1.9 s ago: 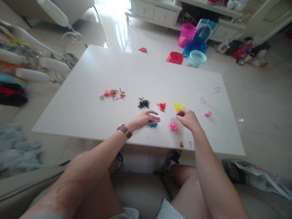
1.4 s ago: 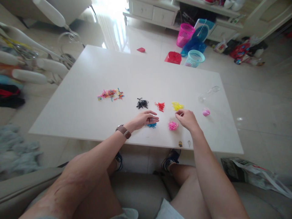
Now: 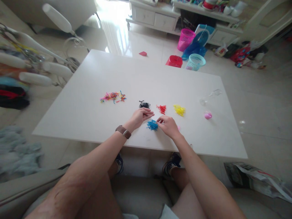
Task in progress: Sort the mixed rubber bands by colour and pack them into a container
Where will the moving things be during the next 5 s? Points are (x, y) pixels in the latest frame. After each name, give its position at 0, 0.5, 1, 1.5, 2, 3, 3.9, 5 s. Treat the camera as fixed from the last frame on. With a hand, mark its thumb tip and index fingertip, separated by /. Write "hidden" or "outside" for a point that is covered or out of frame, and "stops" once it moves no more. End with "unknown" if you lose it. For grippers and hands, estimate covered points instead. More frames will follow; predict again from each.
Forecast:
red rubber band: hidden hidden (155, 119) (164, 114) (164, 113) hidden hidden hidden
black rubber band: hidden hidden hidden (150, 115) (144, 108) (140, 106) hidden hidden
left hand: (148, 114)/(150, 111) (150, 112)/(152, 112) (154, 120)/(158, 116) (151, 116)/(153, 112) (146, 105)/(143, 108) (141, 106)/(140, 105) (131, 104)/(130, 102) (123, 102)/(123, 102)
right hand: (157, 122)/(157, 124) (156, 119)/(154, 118) (156, 120)/(155, 122) (164, 114)/(166, 115) (166, 115)/(164, 115) (163, 116)/(163, 111) (163, 118)/(163, 115) (162, 119)/(162, 117)

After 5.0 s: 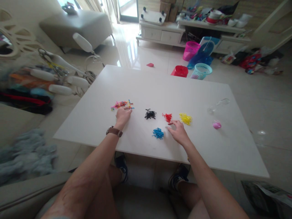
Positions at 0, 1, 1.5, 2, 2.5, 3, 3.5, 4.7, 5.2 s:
yellow rubber band: hidden hidden (151, 116) (158, 122) (178, 118) (181, 120) hidden hidden hidden
red rubber band: hidden hidden hidden hidden (157, 122) (157, 122) (158, 124) (167, 121) hidden
left hand: (131, 111)/(131, 110) (128, 106)/(126, 106) (151, 115)/(150, 115) (158, 123)/(158, 122) (158, 123)/(158, 123) (158, 122)/(157, 123) (160, 123)/(160, 125) (144, 116)/(143, 112) (139, 117)/(134, 112)
right hand: (168, 127)/(168, 125) (167, 129)/(166, 126) (164, 127)/(162, 125) (161, 130)/(157, 124) (175, 121)/(175, 117) (180, 120)/(182, 117) (160, 132)/(156, 126) (167, 129)/(166, 121) (167, 128)/(167, 122)

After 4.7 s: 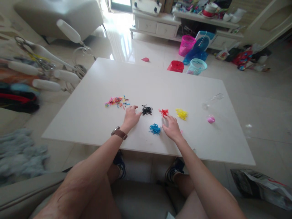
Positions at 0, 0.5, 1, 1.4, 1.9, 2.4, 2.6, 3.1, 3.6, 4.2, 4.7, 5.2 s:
blue rubber band: hidden hidden hidden hidden hidden (153, 117) (153, 119) (158, 123) (156, 127) hidden hidden hidden
left hand: (140, 113)/(139, 108) (136, 113)/(130, 108) (135, 112)/(132, 106) (133, 109)/(131, 106) (140, 107)/(138, 108) (154, 118)/(152, 116) (155, 119)/(153, 116) (155, 118)/(153, 117) (144, 111)/(144, 109) (143, 109)/(144, 106) (131, 111)/(127, 108) (129, 106)/(128, 104)
right hand: (163, 124)/(162, 116) (164, 123)/(163, 118) (164, 123)/(163, 120) (163, 123)/(163, 120) (163, 123)/(162, 121) (158, 125)/(154, 122) (157, 126)/(153, 122) (159, 123)/(155, 122) (156, 127)/(155, 131) stops

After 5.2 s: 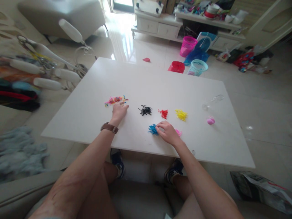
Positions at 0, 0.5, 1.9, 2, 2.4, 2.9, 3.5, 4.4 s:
red rubber band: hidden (134, 106) (165, 118) (168, 118) (166, 118) hidden hidden hidden
red rubber band: hidden hidden hidden (157, 124) (156, 122) (154, 119) (155, 121) (163, 117)
left hand: (128, 106)/(127, 104) (136, 103)/(133, 103) (158, 128)/(157, 124) (158, 127)/(156, 125) (158, 123)/(156, 123) (155, 121)/(154, 120) (155, 122)/(154, 122) (153, 120)/(153, 120)
right hand: (156, 128)/(155, 131) (157, 127)/(156, 129) (165, 118)/(166, 119) (169, 117)/(169, 117) (167, 115)/(169, 116) (156, 120)/(156, 120) (155, 123)/(155, 123) (163, 119)/(165, 115)

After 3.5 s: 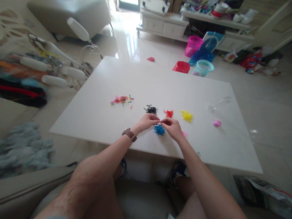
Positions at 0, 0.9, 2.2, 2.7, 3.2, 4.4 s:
red rubber band: (161, 122) (168, 117) hidden hidden hidden hidden
left hand: (160, 122)/(160, 122) (159, 120)/(159, 120) (138, 112)/(134, 107) (138, 111)/(133, 108) (134, 109)/(132, 109) (131, 111)/(132, 112)
right hand: (160, 123)/(160, 123) (168, 119)/(170, 115) (168, 121)/(169, 119) (170, 123)/(170, 121) (169, 123)/(169, 121) (168, 124)/(167, 122)

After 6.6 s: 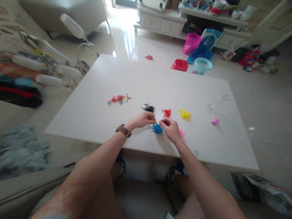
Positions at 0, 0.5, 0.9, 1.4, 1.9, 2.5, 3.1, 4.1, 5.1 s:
yellow rubber band: (158, 122) (163, 119) (161, 120) (167, 118) (160, 120) (188, 117) hidden hidden hidden
red rubber band: hidden hidden hidden hidden hidden (158, 120) (159, 120) (166, 115) hidden
left hand: (158, 123)/(154, 124) (156, 121)/(155, 120) (159, 122)/(158, 123) (156, 119)/(154, 119) (160, 121)/(158, 122) (158, 123)/(158, 121) (159, 124)/(159, 118) (141, 109)/(138, 105) (129, 104)/(127, 105)
right hand: (159, 122)/(160, 124) (164, 119)/(165, 121) (161, 120)/(162, 122) (167, 117)/(168, 120) (160, 121)/(161, 122) (188, 114)/(192, 116) (160, 123)/(158, 119) (165, 123)/(164, 116) (167, 122)/(166, 120)

